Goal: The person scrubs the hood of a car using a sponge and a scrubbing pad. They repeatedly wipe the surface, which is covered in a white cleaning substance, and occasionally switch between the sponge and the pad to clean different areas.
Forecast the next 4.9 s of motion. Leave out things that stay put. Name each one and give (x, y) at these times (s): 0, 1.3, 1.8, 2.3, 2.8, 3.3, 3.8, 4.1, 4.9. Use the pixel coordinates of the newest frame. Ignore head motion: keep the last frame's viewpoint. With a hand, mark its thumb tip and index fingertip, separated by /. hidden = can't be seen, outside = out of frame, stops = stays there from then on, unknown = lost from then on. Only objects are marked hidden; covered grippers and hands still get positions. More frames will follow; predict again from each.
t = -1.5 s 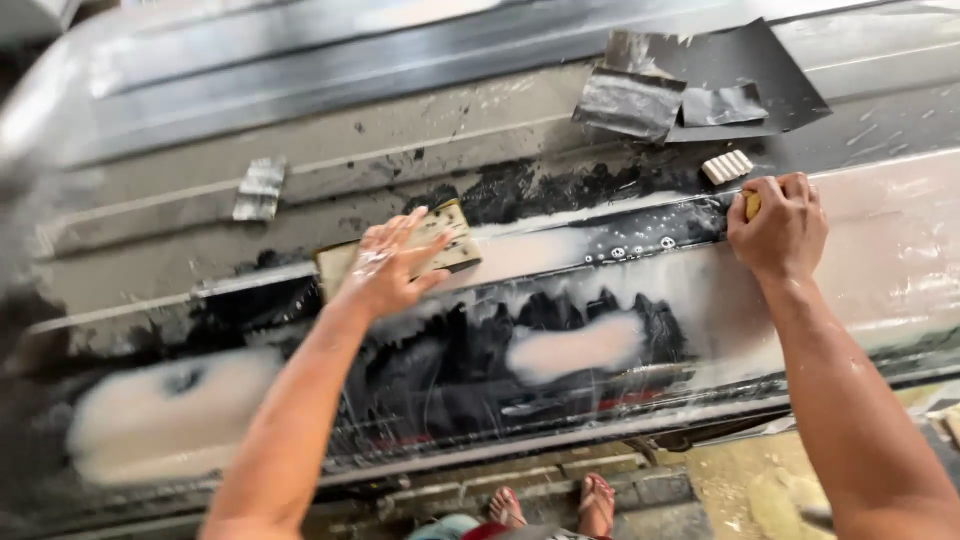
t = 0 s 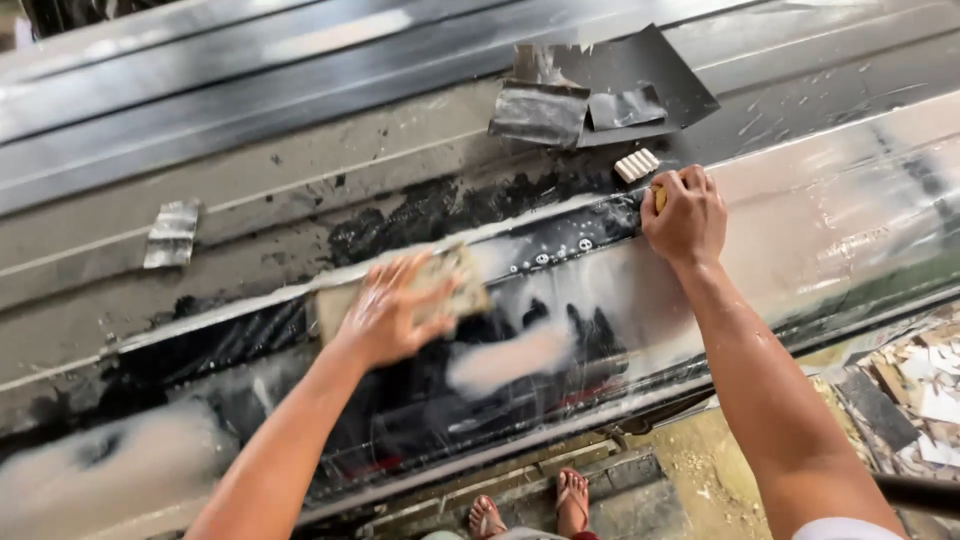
beige rectangular sanding block: (402, 300) (455, 258) (431, 289) (431, 289) (460, 257) (439, 270) (413, 308) (423, 284) (452, 276)
left hand: (455, 330)/(457, 290) (501, 284)/(504, 243) (482, 317)/(490, 273) (485, 317)/(488, 273) (503, 288)/(507, 245) (489, 300)/(493, 256) (469, 322)/(475, 278) (471, 308)/(477, 264) (506, 304)/(506, 259)

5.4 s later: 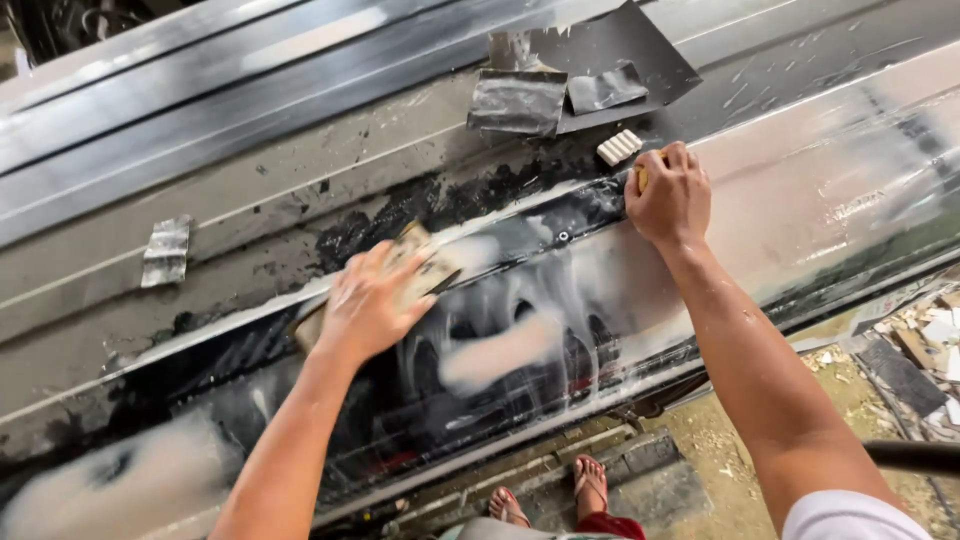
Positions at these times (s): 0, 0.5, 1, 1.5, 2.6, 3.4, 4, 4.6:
beige rectangular sanding block: (378, 294) (377, 302) (427, 282) (457, 273) (398, 300) (365, 323) (294, 346) (395, 329)
left hand: (446, 302)/(439, 258) (443, 319)/(438, 269) (487, 303)/(483, 254) (509, 292)/(505, 248) (450, 324)/(442, 275) (422, 349)/(412, 297) (376, 347)/(357, 307) (452, 346)/(446, 298)

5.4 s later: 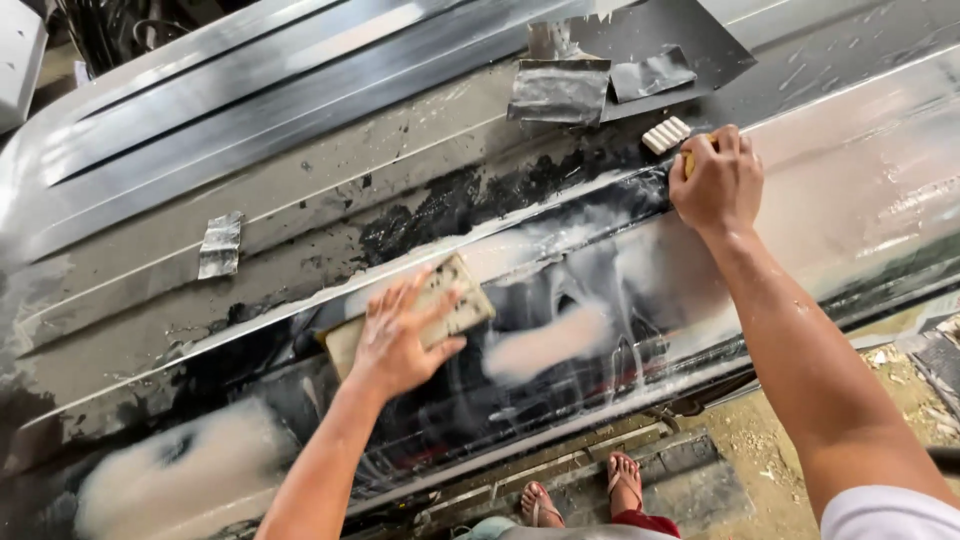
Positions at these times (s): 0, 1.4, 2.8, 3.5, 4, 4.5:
beige rectangular sanding block: (408, 321) (422, 284) (282, 347) (492, 258) (454, 276) (459, 272)
left hand: (461, 341)/(458, 284) (470, 315)/(469, 263) (361, 331)/(348, 293) (544, 290)/(539, 243) (516, 295)/(504, 250) (527, 286)/(514, 246)

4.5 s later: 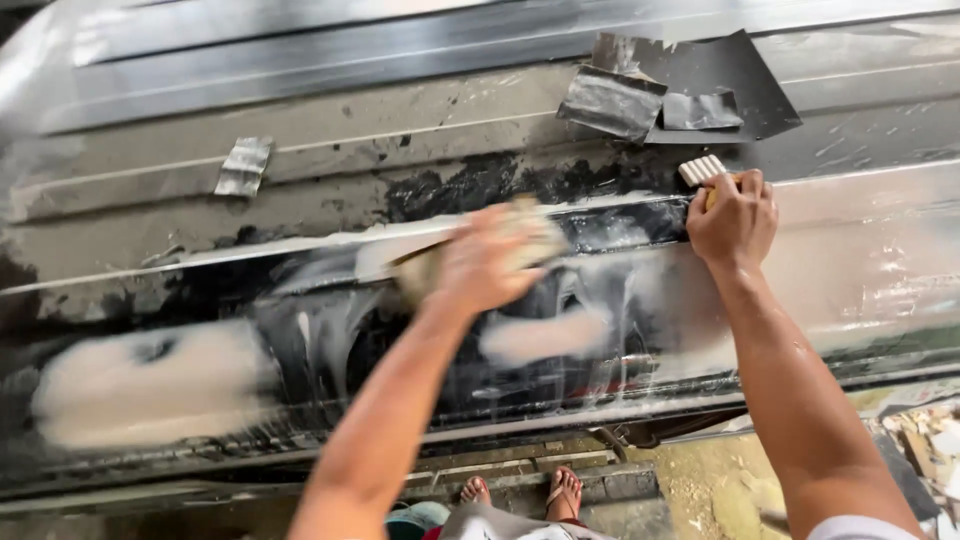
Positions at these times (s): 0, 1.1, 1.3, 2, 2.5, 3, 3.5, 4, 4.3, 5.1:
beige rectangular sanding block: (477, 255) (334, 262) (375, 307) (364, 257) (445, 266) (439, 287) (375, 296) (343, 296) (452, 279) (490, 282)
yellow sponge: (714, 198) (713, 197) (712, 202) (712, 195) (711, 195) hidden hidden hidden (656, 174) (649, 181)
left hand: (539, 284)/(537, 243) (401, 267)/(376, 227) (426, 292)/(406, 251) (429, 268)/(407, 231) (490, 270)/(475, 233) (491, 281)/(472, 242) (447, 286)/(421, 254) (407, 275)/(391, 252) (506, 270)/(486, 234) (448, 256)/(451, 260)
right hand: (704, 198)/(712, 190) (709, 191)/(716, 194) (706, 196)/(712, 191) (707, 193)/(714, 197) (708, 192)/(714, 195) (511, 208)/(487, 192) (441, 192)/(448, 217) (526, 194)/(517, 190) (603, 188)/(603, 162) (490, 305)/(467, 235)

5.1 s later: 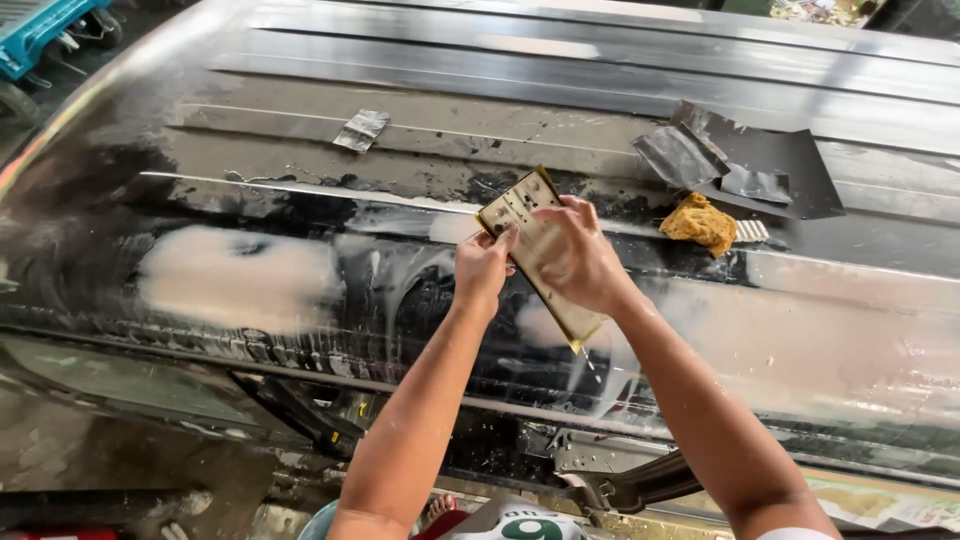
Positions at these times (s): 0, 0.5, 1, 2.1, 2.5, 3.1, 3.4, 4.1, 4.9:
beige rectangular sanding block: (546, 258) (593, 246) (548, 233) (567, 250) (542, 257) (625, 258) (474, 232) (581, 249) (508, 236)
left hand: (517, 227)/(516, 235) (364, 209)/(348, 197) (341, 198)/(330, 190) (340, 191)/(327, 192) (338, 197)/(323, 197) stops
right hand: (542, 275)/(541, 211) (532, 248)/(537, 208) (480, 245)/(484, 208) (506, 260)/(504, 219) (494, 284)/(488, 239) (563, 291)/(552, 246) (446, 268)/(425, 232) (535, 284)/(513, 246) (469, 274)/(446, 238)

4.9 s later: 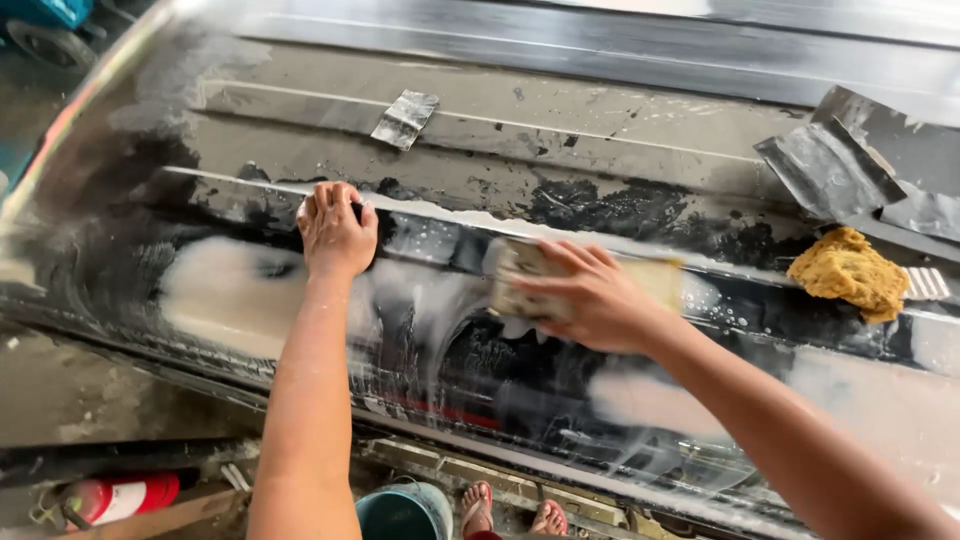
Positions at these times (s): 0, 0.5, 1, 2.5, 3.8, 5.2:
beige rectangular sanding block: (585, 285) (653, 300) (665, 305) (668, 306) (654, 298) (579, 277)
right hand: (532, 329)/(506, 283) (587, 335)/(561, 286) (610, 342)/(584, 294) (601, 344)/(591, 289) (576, 295)/(583, 249) (506, 291)/(504, 242)

